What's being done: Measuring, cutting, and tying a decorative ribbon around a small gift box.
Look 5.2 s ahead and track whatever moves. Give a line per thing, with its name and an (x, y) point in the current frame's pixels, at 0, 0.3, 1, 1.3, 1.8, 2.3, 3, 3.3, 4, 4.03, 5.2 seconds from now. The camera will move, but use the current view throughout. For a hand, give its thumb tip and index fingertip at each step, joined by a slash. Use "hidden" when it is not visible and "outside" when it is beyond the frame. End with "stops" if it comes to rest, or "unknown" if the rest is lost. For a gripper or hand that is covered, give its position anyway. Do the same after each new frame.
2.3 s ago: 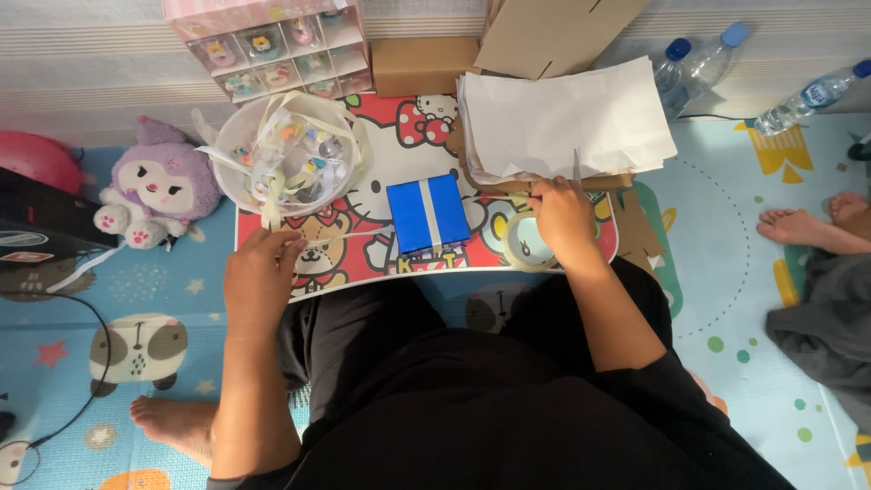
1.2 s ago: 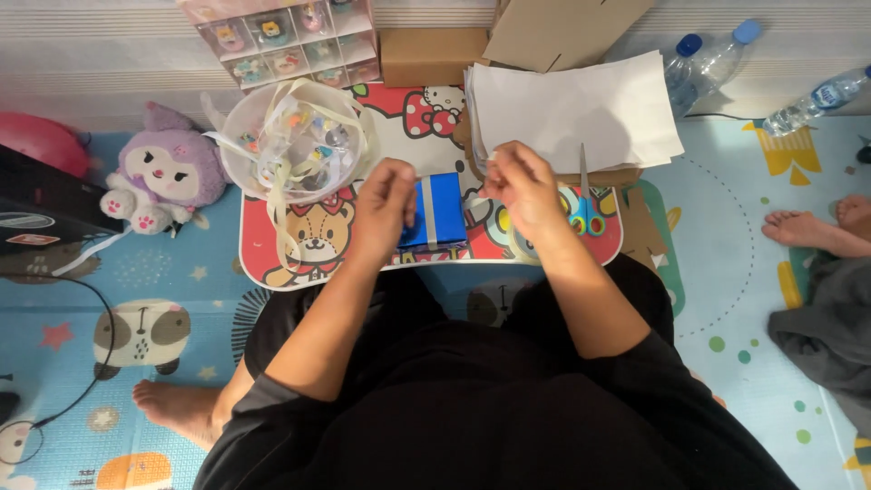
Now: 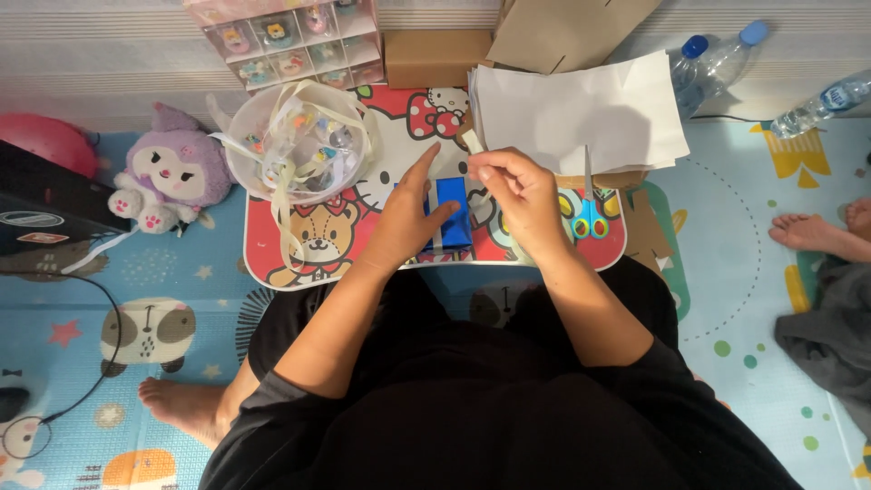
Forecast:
small blue gift box: (438, 214) (446, 212) (445, 211) (451, 211) (450, 215) (458, 208) (457, 210) (444, 207) (440, 213) (441, 213) (439, 202)
cream ribbon piece: (435, 201) (445, 192) (445, 194) (451, 196) (450, 202) (459, 197) (461, 204) (445, 205) (443, 212) (444, 212) (442, 201)
left hand: (456, 201)/(437, 140) (448, 190)/(422, 115) (436, 208)/(442, 201) (454, 213)/(442, 192) (420, 216)/(413, 227) (415, 204)/(421, 227) (434, 198)/(433, 216) (429, 186)/(424, 200) (438, 229)/(428, 236) (437, 225)/(428, 232) (427, 180)/(415, 196)
right hand: (479, 167)/(471, 159) (454, 169)/(452, 154) (454, 165)/(455, 160) (459, 187)/(460, 193) (481, 161)/(475, 145) (503, 155)/(495, 138) (502, 156)/(494, 151) (494, 169)/(487, 161) (482, 168)/(475, 162) (481, 166)/(474, 160) (471, 172)/(456, 169)

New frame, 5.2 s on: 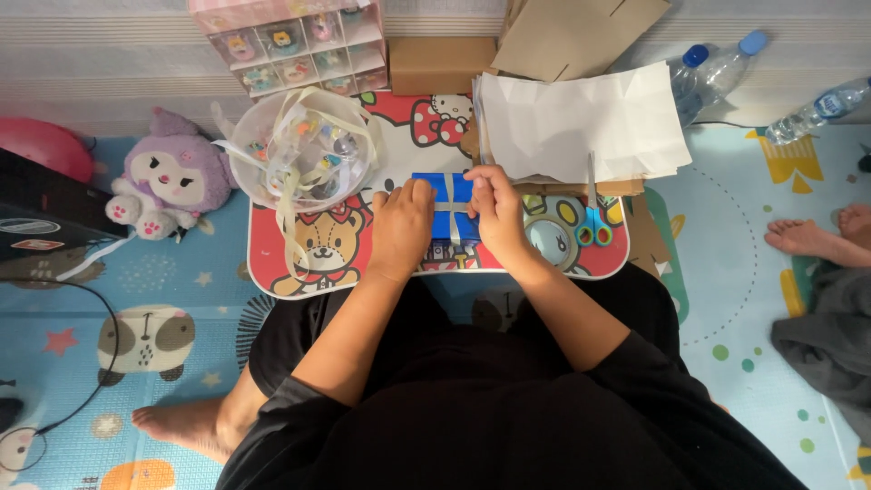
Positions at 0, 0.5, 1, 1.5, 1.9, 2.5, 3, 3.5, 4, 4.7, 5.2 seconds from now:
small blue gift box: (448, 208) (449, 205) (445, 204) (446, 202) (445, 201) (443, 190) (446, 195) (444, 195) (435, 194) (438, 200) (438, 202)
cream ribbon piece: (450, 207) (454, 205) (450, 203) (453, 200) (453, 200) (452, 188) (448, 182) (449, 188) (445, 190) (447, 198) (454, 202)
left hand: (436, 186)/(424, 202) (434, 190)/(425, 205) (440, 208)/(438, 194) (443, 211)/(434, 213) (457, 193)/(456, 201) (450, 195)/(456, 198) (449, 187)/(451, 204) (442, 188)/(446, 200) (449, 207)/(452, 201) (452, 203)/(445, 210) (449, 196)/(452, 208)
right hand: (479, 179)/(465, 176) (472, 190)/(455, 188) (456, 203)/(452, 192) (452, 204)/(451, 188) (456, 200)/(454, 183) (464, 198)/(474, 199) (461, 199)/(456, 154) (457, 198)/(457, 185) (458, 196)/(464, 180) (455, 195)/(461, 181) (457, 209)/(475, 179)

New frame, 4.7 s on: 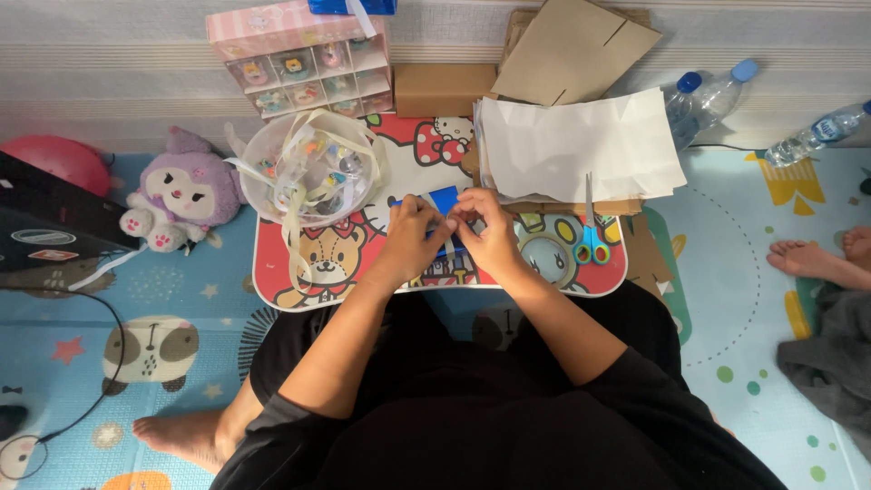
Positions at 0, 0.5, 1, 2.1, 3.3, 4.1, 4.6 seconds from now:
small blue gift box: (434, 219) (435, 221) (440, 224) (436, 232) (454, 232) stops
cream ribbon piece: (444, 218) (450, 221) (457, 225) (460, 237) (460, 227) stops
left hand: (448, 222)/(441, 229) (446, 215)/(448, 227) (449, 215)/(452, 227) (439, 221)/(440, 226) (444, 233)/(444, 224) (470, 248)/(454, 237) (463, 245)/(455, 231)
right hand: (451, 215)/(456, 201) (453, 228)/(470, 199) (459, 228)/(469, 220) (470, 251)/(478, 245) (482, 222)/(481, 223) (472, 262)/(469, 261) (471, 233)/(471, 230)

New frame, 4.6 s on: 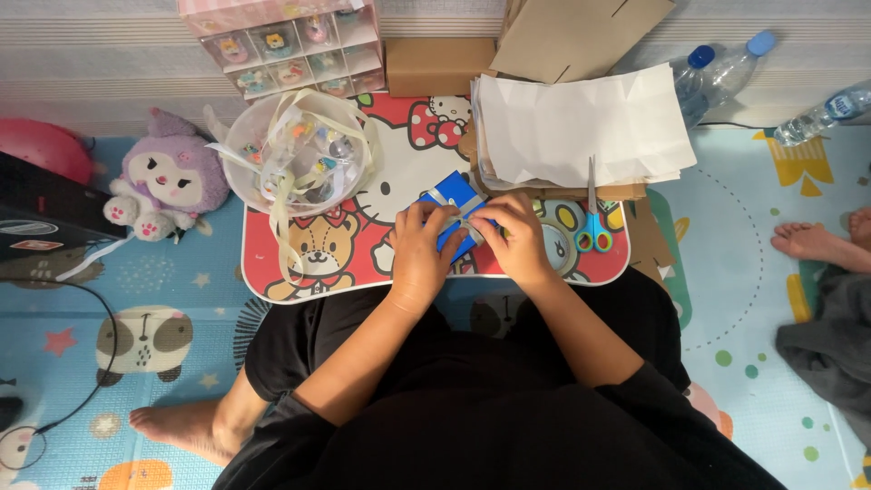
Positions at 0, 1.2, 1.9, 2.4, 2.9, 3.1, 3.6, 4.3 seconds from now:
left hand: (464, 231)/(456, 217) (457, 223)/(452, 231) (469, 238)/(460, 227) (459, 225)/(455, 229) (452, 225)/(453, 234) (447, 228)/(449, 234) (448, 225)/(444, 216) (449, 224)/(447, 216)
right hand: (472, 219)/(473, 215) (464, 231)/(460, 230) (468, 221)/(471, 223) (481, 218)/(484, 218) (481, 218)/(486, 219) (480, 218)/(488, 220) (461, 212)/(453, 207) (476, 209)/(478, 213)

